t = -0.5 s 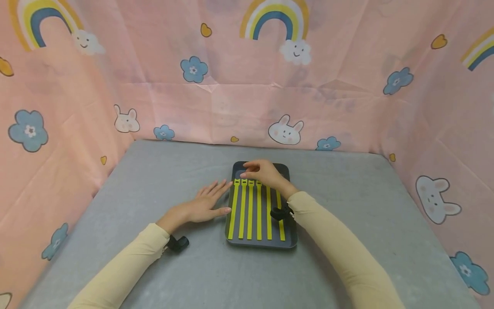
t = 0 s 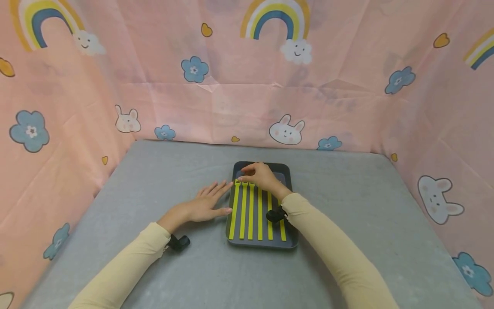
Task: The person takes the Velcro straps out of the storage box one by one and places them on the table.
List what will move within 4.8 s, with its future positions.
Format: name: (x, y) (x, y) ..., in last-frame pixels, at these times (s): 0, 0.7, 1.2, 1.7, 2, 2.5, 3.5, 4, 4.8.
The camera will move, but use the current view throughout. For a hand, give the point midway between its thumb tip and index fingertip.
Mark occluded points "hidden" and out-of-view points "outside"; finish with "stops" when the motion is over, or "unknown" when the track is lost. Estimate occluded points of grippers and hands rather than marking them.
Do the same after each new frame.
yellow Velcro strap: (235, 209) (235, 209) (235, 209) (234, 210) (234, 210) (234, 204) (243, 176) (262, 164) (323, 186)
right hand: (247, 174) (244, 180) (244, 182) (244, 182) (243, 180) (242, 172) (250, 146) (275, 128) (335, 145)

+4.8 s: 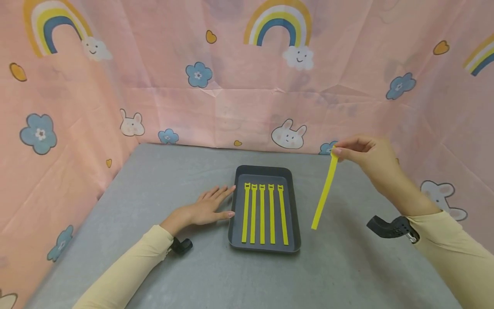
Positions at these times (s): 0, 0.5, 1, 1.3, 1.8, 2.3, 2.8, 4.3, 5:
yellow Velcro strap: (326, 189) (322, 217) (311, 219) (308, 218) stops
right hand: (337, 149) (326, 178) (315, 182) (310, 183) (307, 184) (306, 186) (306, 185) (256, 174) (253, 183)

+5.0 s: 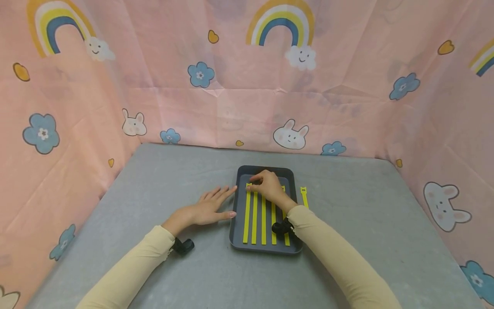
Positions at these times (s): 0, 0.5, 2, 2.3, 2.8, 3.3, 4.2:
yellow Velcro strap: (247, 213) (247, 213) (240, 208) (243, 201) (255, 188) (285, 185) (330, 219)
right hand: (255, 184) (254, 186) (251, 177) (252, 171) (264, 156) (294, 149) (333, 181)

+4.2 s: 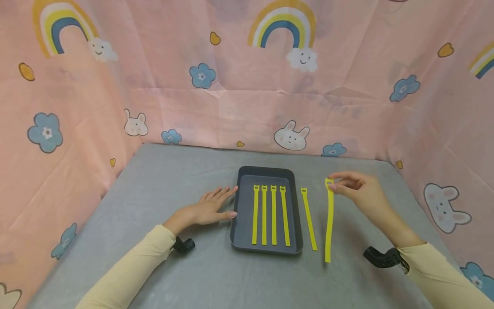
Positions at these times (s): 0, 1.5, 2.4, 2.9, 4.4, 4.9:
yellow Velcro strap: (330, 220) (319, 217) stops
right hand: (334, 182) (318, 187) (318, 188) (309, 154) (262, 185) (262, 188)

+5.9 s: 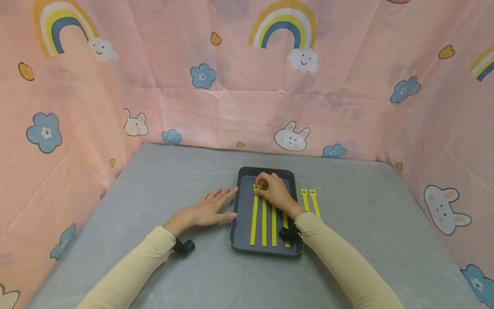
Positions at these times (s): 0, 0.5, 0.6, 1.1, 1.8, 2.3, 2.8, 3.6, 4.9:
yellow Velcro strap: (254, 215) (254, 214) (254, 215) (253, 215) (251, 213) (254, 205) (258, 192) (273, 182) (327, 189)
right hand: (262, 188) (262, 187) (262, 187) (261, 187) (258, 182) (263, 174) (269, 164) (285, 154) (339, 158)

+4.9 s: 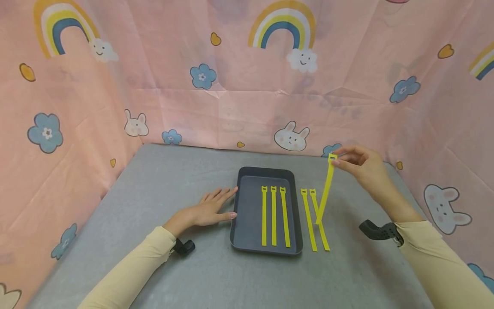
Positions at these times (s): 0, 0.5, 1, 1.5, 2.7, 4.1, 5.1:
yellow Velcro strap: (326, 189) (337, 202) (340, 215) (338, 220) (327, 219) stops
right hand: (338, 158) (346, 170) (345, 183) (341, 186) (327, 190) (328, 190) (307, 176)

